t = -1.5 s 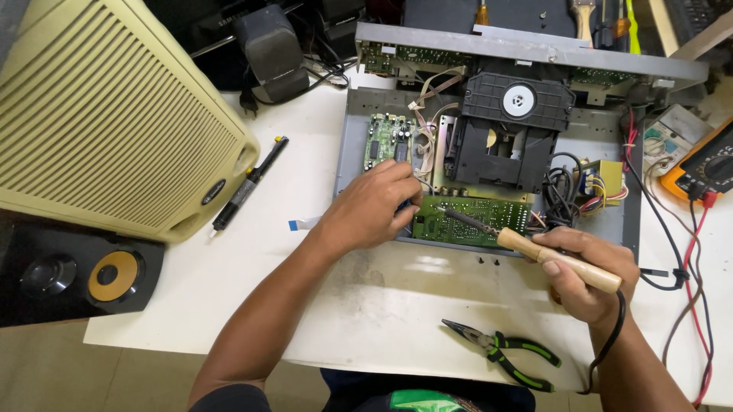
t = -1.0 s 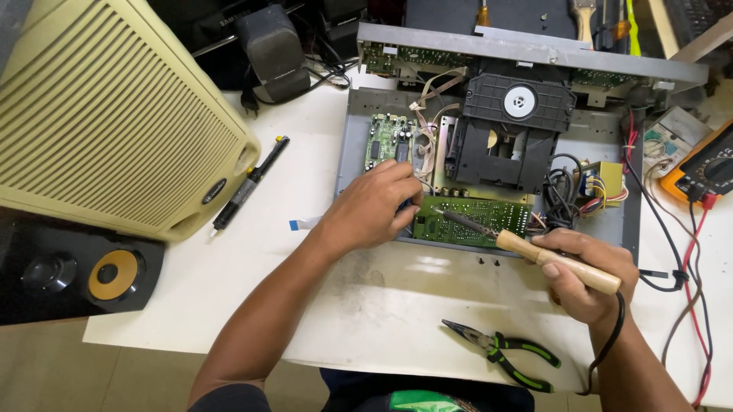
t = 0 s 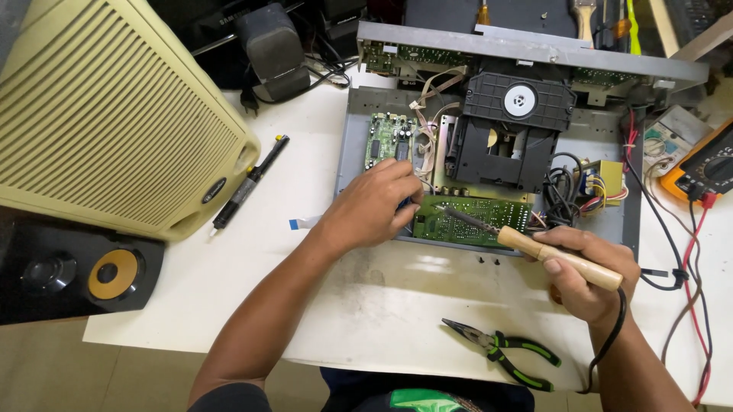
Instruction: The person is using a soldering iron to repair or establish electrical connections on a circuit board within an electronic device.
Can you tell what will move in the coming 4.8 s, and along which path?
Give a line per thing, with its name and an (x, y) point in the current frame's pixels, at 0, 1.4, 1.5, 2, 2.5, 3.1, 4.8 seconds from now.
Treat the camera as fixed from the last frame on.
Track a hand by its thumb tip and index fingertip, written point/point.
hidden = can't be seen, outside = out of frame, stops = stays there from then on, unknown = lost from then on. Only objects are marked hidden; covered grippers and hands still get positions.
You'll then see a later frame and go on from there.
wooden-handled soldering iron: (527, 245) (527, 244) (530, 246) (525, 244) (527, 244) (528, 246) (705, 297)
right hand: (552, 257)/(545, 237) (552, 256)/(545, 235) (555, 257)/(547, 236) (549, 256)/(543, 236) (552, 257)/(545, 235) (553, 256)/(546, 236) (723, 341)/(709, 308)

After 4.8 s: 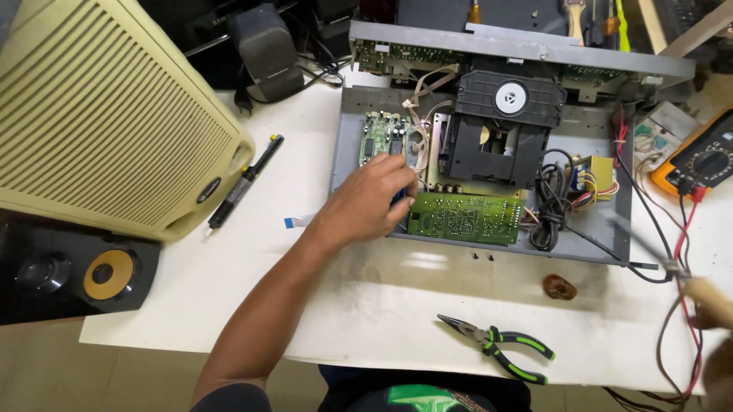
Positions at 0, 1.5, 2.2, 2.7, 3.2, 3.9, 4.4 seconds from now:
wooden-handled soldering iron: (694, 288) (515, 248) (519, 247) (578, 264) (648, 285) (510, 252) (507, 251)
right hand: (711, 331)/(698, 300) (536, 262)/(531, 242) (546, 262)/(540, 239) unknown

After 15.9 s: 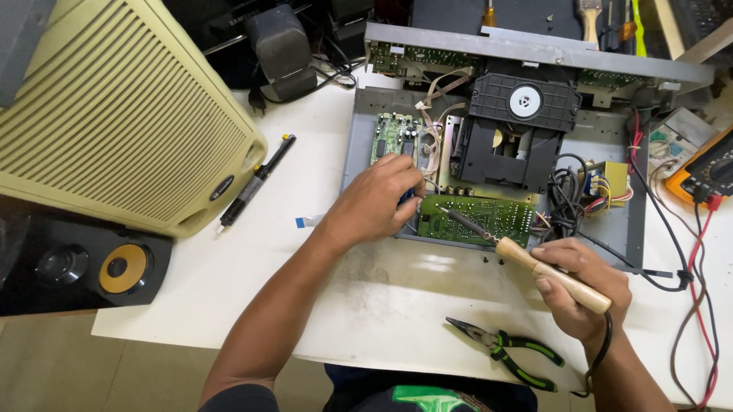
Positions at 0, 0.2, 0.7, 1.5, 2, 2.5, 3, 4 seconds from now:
wooden-handled soldering iron: (522, 256) (526, 262) (713, 198) (581, 274) (521, 256) (513, 255) stops
left hand: (417, 199)/(419, 197) (416, 199)/(418, 198) (416, 199)/(416, 200) (413, 199)/(415, 198) (405, 207)/(409, 209) stops
right hand: (540, 275)/(539, 253) (545, 281)/(541, 257) (678, 310)/(671, 283) (610, 305)/(606, 272) (544, 273)/(535, 254) (534, 273)/(525, 251) stops

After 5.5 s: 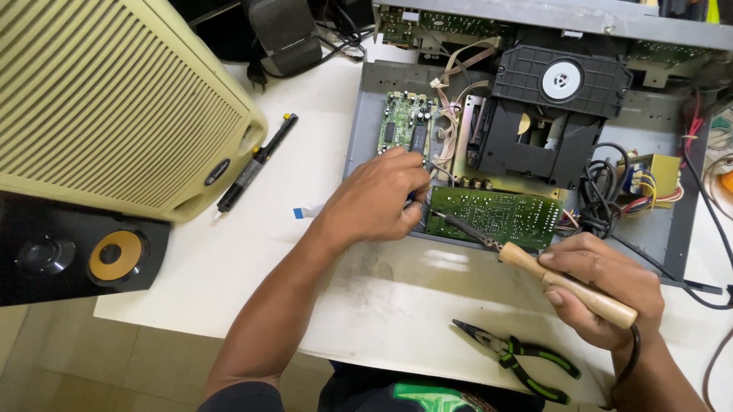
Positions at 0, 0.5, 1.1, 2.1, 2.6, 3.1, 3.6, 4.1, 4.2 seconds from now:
wooden-handled soldering iron: (529, 264) (528, 264) (528, 264) (578, 267) (623, 277) (675, 288) (574, 265) (594, 267) (607, 270)
blue spool of solder wire: (409, 200) (409, 200) (407, 197) (407, 189) (409, 191) (325, 162) (298, 164) (305, 167) (306, 168)
left hand: (410, 202)/(414, 206) (410, 202)/(413, 206) (411, 198)/(415, 202) (416, 187)/(417, 190) (417, 193)/(419, 195) (343, 152)/(341, 151) (311, 162)/(309, 153) (322, 164)/(317, 142) (326, 166)/(315, 138)
right hand: (550, 289)/(545, 264) (550, 290)/(545, 263) (549, 289)/(545, 262) (627, 297)/(615, 265) unknown

